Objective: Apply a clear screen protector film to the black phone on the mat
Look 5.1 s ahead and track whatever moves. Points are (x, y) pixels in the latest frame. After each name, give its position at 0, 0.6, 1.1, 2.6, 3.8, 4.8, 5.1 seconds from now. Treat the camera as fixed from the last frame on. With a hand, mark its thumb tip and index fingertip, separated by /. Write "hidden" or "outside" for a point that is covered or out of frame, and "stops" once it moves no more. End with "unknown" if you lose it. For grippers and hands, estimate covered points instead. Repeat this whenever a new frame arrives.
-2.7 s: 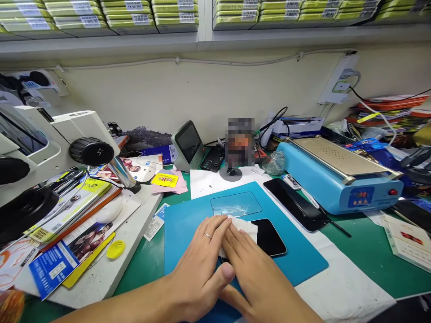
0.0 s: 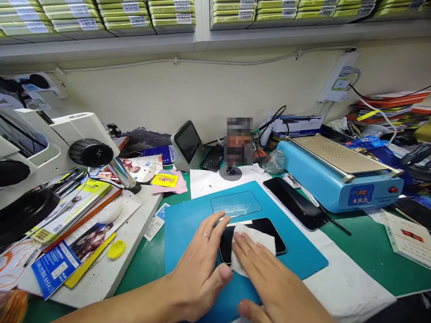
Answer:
white wiping cloth: (253, 246) (243, 233) (275, 230) (295, 229) (290, 224) stops
clear screen protector film: (236, 205) (236, 205) (236, 205) (236, 205) (237, 216) (249, 237) (249, 239)
right hand: (239, 300)/(234, 241) (214, 286)/(218, 229) (256, 266)/(253, 223) (305, 246)/(287, 227) (254, 210)/(250, 212) (265, 251)/(255, 221) (264, 250)/(254, 223)

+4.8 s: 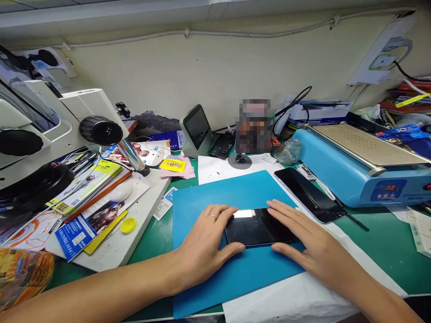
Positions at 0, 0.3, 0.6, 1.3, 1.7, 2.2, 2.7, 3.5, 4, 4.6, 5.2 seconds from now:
white wiping cloth: (303, 216) (303, 216) (303, 216) (303, 216) (303, 216) (303, 216) (306, 226) (325, 221) (269, 227) (249, 225) (282, 232)
right hand: (274, 239)/(266, 210) (273, 238)/(265, 213) (274, 237)/(265, 213) (274, 236)/(267, 212) (275, 236)/(266, 213) (274, 236)/(265, 212) (314, 237)/(306, 230) (337, 212)/(329, 215) (274, 235)/(266, 226) (264, 232)/(243, 224) (292, 235)/(276, 225)

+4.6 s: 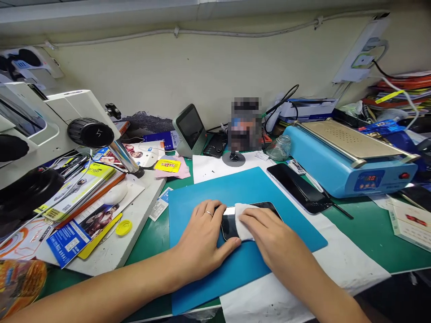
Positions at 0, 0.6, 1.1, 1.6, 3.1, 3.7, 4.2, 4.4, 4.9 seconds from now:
white wiping cloth: (244, 220) (275, 224) (247, 220) (279, 225) (275, 228) (275, 218) (273, 221) (255, 207) (270, 231)
right hand: (257, 226)/(238, 219) (284, 227)/(268, 218) (255, 229)/(235, 222) (305, 242)/(269, 228) (299, 246)/(265, 229) (281, 238)/(261, 217) (251, 249)/(260, 216) (236, 238)/(242, 205) (257, 259)/(256, 227)

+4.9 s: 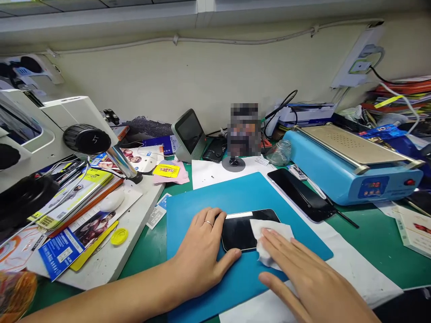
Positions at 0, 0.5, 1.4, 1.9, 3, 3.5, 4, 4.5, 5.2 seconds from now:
white wiping cloth: (271, 240) (256, 226) (262, 228) (255, 232) (277, 216) (272, 213) (279, 216) stops
right hand: (258, 272)/(256, 236) (238, 256)/(243, 223) (246, 257)/(247, 227) (249, 265)/(238, 234) (264, 237)/(261, 211) (267, 237)/(260, 211) (273, 232)/(267, 218) (273, 236)/(266, 218) (269, 234)/(263, 217)

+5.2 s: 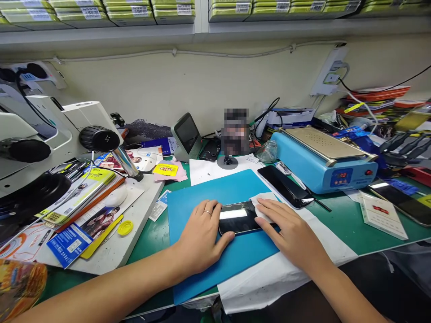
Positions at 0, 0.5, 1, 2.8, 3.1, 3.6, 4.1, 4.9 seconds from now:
left hand: (233, 231)/(225, 207) (233, 231)/(225, 206) (233, 231)/(226, 208) (229, 232)/(221, 195) (226, 228)/(220, 199) (228, 233)/(219, 204) (229, 234)/(220, 204) (230, 232)/(218, 201)
right hand: (258, 217)/(254, 205) (258, 217)/(253, 204) (258, 217)/(253, 203) (253, 229)/(255, 201) (253, 225)/(252, 199) (254, 236)/(246, 214) (252, 244)/(244, 213) (254, 240)/(245, 211)

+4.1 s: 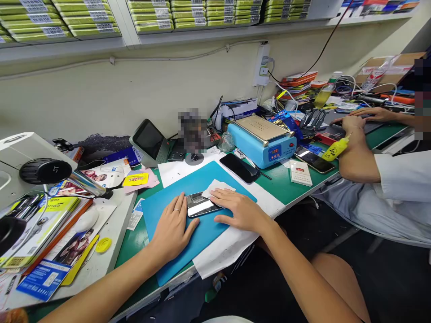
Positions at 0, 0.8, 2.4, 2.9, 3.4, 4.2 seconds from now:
white wiping cloth: (217, 190) (216, 187) hidden hidden (200, 193) (220, 185)
left hand: (197, 218)/(188, 196) (198, 216)/(187, 194) (190, 212)/(188, 191) (184, 212)/(189, 191) (188, 218)/(189, 190) (198, 220)/(189, 190)

